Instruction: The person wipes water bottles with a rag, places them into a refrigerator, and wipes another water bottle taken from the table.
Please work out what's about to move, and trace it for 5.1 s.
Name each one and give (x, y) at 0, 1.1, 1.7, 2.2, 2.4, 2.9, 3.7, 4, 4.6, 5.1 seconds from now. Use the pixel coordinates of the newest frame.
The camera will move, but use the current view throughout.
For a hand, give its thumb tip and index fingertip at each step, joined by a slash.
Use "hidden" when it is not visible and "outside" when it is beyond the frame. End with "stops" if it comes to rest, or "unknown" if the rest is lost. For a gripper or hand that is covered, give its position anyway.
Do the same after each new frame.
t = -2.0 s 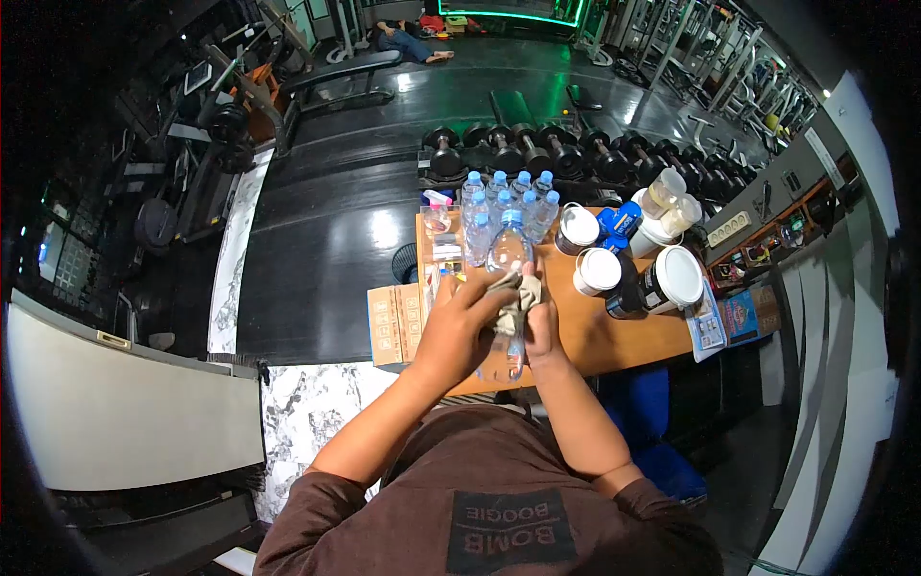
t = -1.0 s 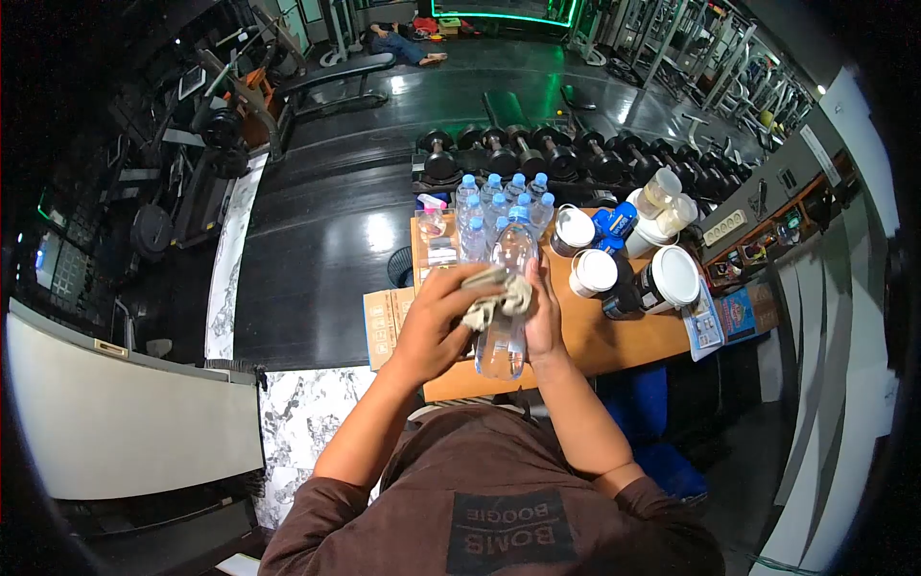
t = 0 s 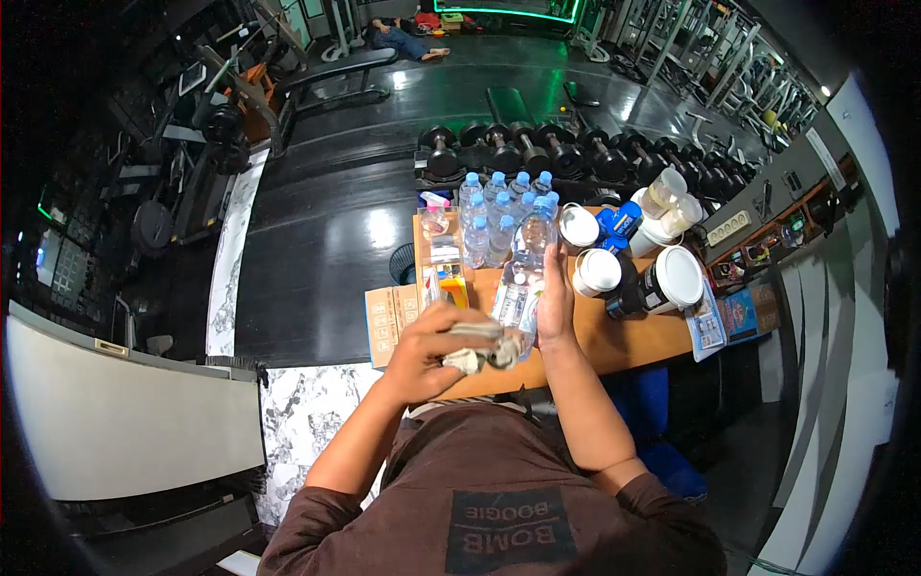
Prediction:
clear water bottle with blue cap: (524, 281) (520, 281) (501, 308) (512, 303) (504, 307) (501, 306) (511, 300) (513, 297) (513, 293) (516, 287)
beige rag: (481, 348) (441, 306) (485, 212) (506, 234) (508, 226) (493, 228) (506, 271) (494, 274) (501, 282) (505, 309)
left hand: (466, 364)/(495, 348) (442, 308)/(445, 288) (474, 220)/(498, 194) (488, 248)/(510, 216) (498, 241)/(512, 210) (494, 246)/(499, 209) (500, 290)/(512, 259) (489, 293)/(506, 265) (495, 296)/(510, 267) (497, 323)/(515, 297)
right hand: (555, 244)/(533, 237) (530, 265)/(522, 237) (526, 271)/(479, 284) (537, 272)/(524, 237) (525, 275)/(515, 240) (524, 273)/(515, 233) (539, 261)/(531, 224) (540, 259)/(532, 224) stops

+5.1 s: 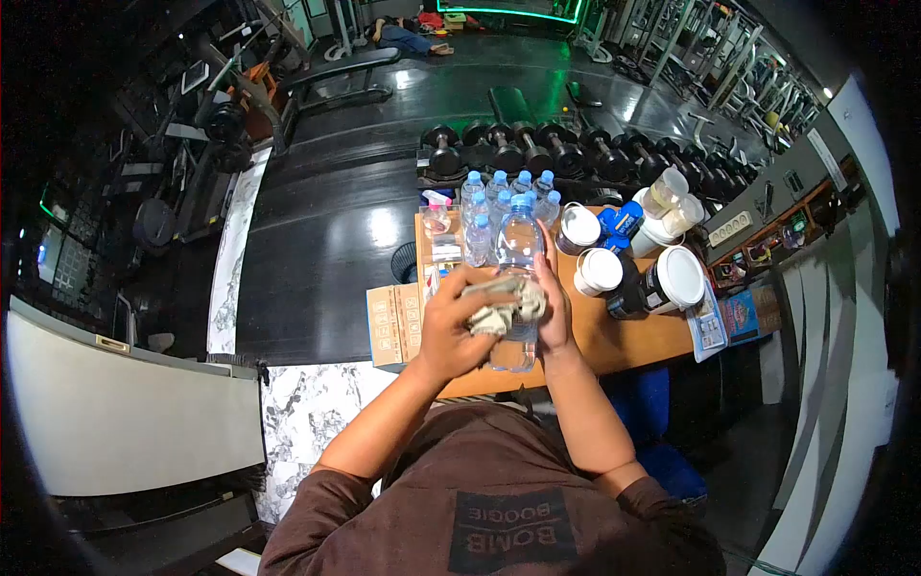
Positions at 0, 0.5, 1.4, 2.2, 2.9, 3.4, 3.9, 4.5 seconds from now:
clear water bottle with blue cap: (517, 284) (527, 282) (521, 277) (535, 275) (512, 296) (509, 300) (496, 303) (500, 307)
beige rag: (505, 305) (507, 336) (506, 311) (459, 319) (484, 209) (518, 248) (502, 229) (500, 239)
left hand: (497, 319)/(515, 293) (498, 346)/(515, 328) (507, 325)/(514, 305) (460, 316)/(468, 300) (469, 216)/(488, 189) (498, 262)/(522, 239) (494, 230)/(500, 213) (482, 231)/(490, 205)
right hand: (544, 250)/(535, 218) (553, 250)/(542, 221) (549, 243)/(543, 215) (554, 254)/(533, 245) (546, 261)/(493, 280) (538, 270)/(514, 252) (525, 272)/(489, 266) (530, 269)/(505, 244)

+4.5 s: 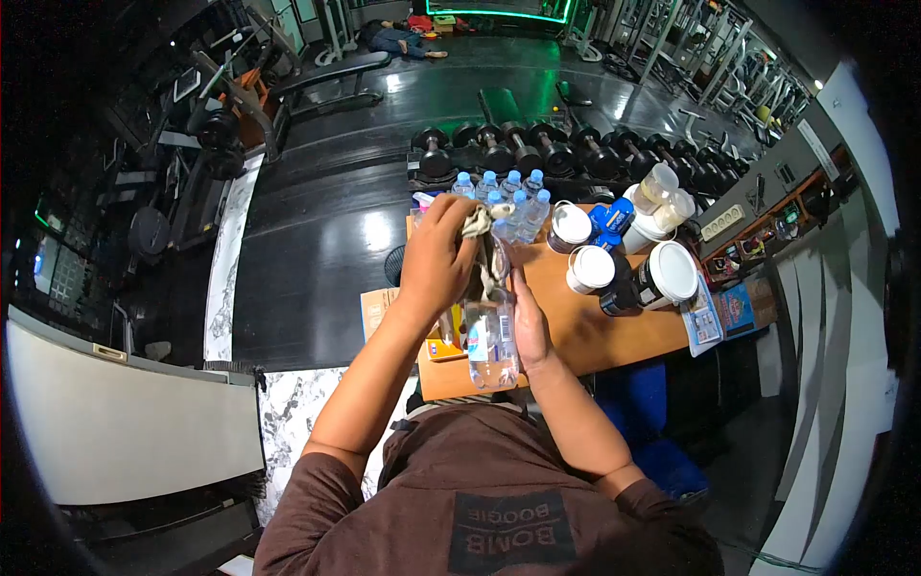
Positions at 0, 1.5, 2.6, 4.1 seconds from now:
clear water bottle with blue cap: (489, 305) (492, 300) (504, 292) (501, 275)
beige rag: (486, 238) (497, 265) (489, 339) (446, 327)
left hand: (469, 230)/(476, 203) (484, 271)/(498, 239) (481, 345)/(500, 319) (440, 323)/(451, 301)
right hand: (517, 267)/(492, 242) (515, 267)/(512, 236) (527, 257)/(518, 224) (523, 252)/(521, 216)

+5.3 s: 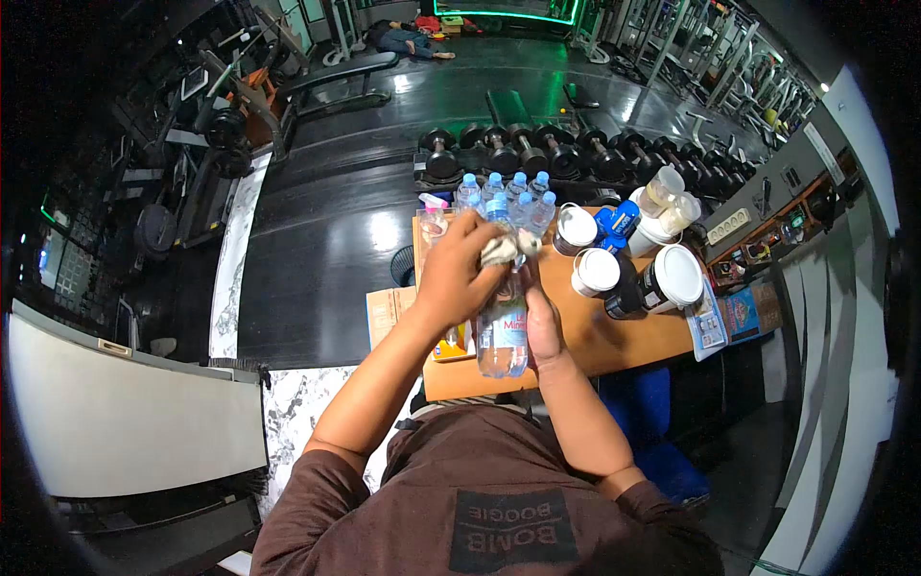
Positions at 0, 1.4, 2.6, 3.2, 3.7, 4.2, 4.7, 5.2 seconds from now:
clear water bottle with blue cap: (501, 292) (497, 290) (502, 280) (506, 267) (511, 262) (521, 259) (529, 262) (501, 289)
beige rag: (507, 251) (494, 235) (496, 253) (505, 290) (493, 296) (464, 351) (448, 331) (452, 224)
left hand: (500, 259)/(502, 232) (478, 242)/(497, 222) (479, 264)/(501, 236) (491, 300)/(511, 277) (481, 304)/(499, 282) (457, 355)/(477, 338) (436, 338)/(457, 311) (453, 213)/(462, 197)
right hand: (526, 267)/(516, 236) (519, 264)/(504, 239) (544, 250)/(526, 215) (533, 238)/(535, 208) (540, 235)/(536, 206) (559, 232)/(554, 207) (547, 247)/(519, 240) (531, 263)/(489, 261)

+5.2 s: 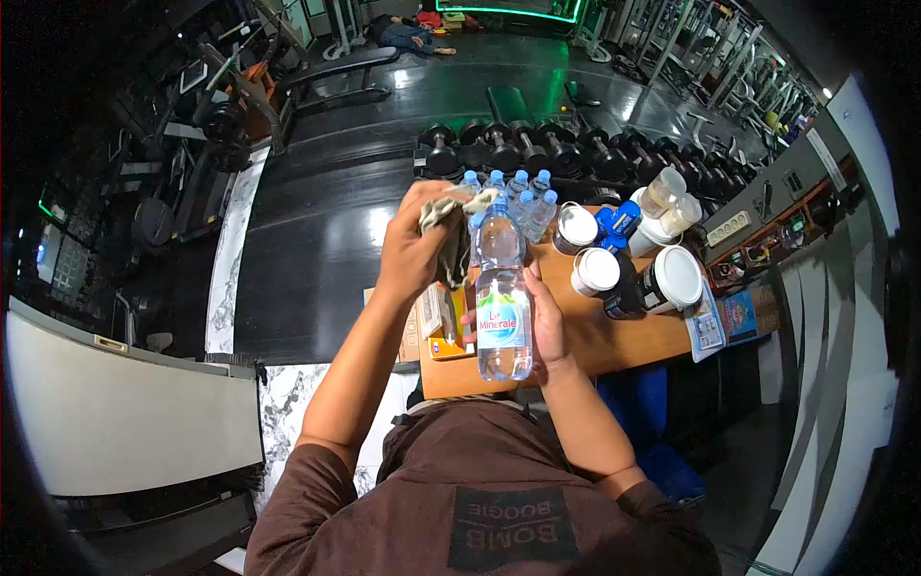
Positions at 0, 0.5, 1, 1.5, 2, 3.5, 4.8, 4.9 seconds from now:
clear water bottle with blue cap: (502, 291) (502, 287) (500, 290) (514, 288) (516, 284) (512, 274) (520, 265) (519, 268)
beige rag: (453, 225) (495, 222) (495, 203) (500, 231) (518, 273) (498, 244) (515, 333) (513, 340)
left hand: (455, 214)/(464, 197) (491, 227)/(502, 212) (485, 211)/(504, 192) (480, 248)/(508, 218) (493, 281)/(522, 257) (477, 262)/(504, 236) (509, 341)/(526, 325) (511, 357)/(526, 337)
right hand: (533, 266)/(490, 262) (528, 263)/(483, 270) (539, 258)/(492, 259) (538, 263)/(497, 271) (542, 264)/(512, 246) (537, 256)/(521, 228) (545, 239)/(539, 208) (545, 241)/(537, 215)

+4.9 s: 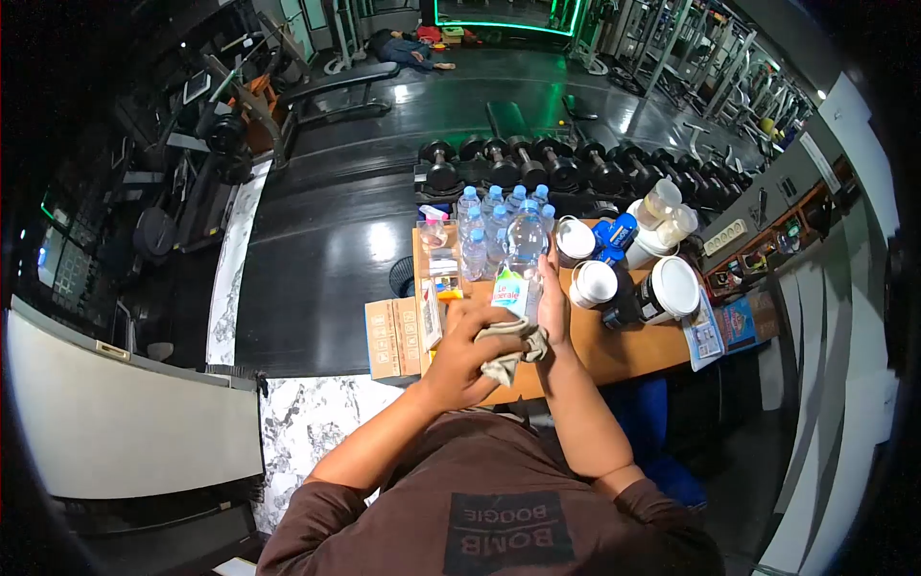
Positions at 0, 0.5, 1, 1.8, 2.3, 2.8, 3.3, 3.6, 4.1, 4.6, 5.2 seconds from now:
clear water bottle with blue cap: (518, 281) (520, 281) (511, 304) (528, 436) (416, 505) (348, 547) (320, 562) (341, 549) (379, 520) (390, 540) outside
beige rag: (512, 348) (517, 347) (420, 318) (399, 384) (363, 410) (321, 457) (314, 486) (350, 485) (385, 466) stops
left hand: (510, 365)/(525, 345) (519, 356)/(531, 346) (418, 323)/(418, 301) (410, 363)/(419, 358) (381, 407)/(394, 407) (338, 460)/(350, 462) (331, 494)/(340, 498) (364, 491)/(370, 494) (397, 469)/(400, 473) stops
right hand: (543, 254)/(535, 229) (556, 260)/(508, 266) (545, 290)/(525, 272) (529, 445)/(534, 417) (416, 517)/(428, 495) (342, 549)/(366, 547) (313, 553)/(330, 564) (336, 539)/(346, 549) (380, 512)/(385, 523) (393, 529)/(399, 543) (433, 574)/outside

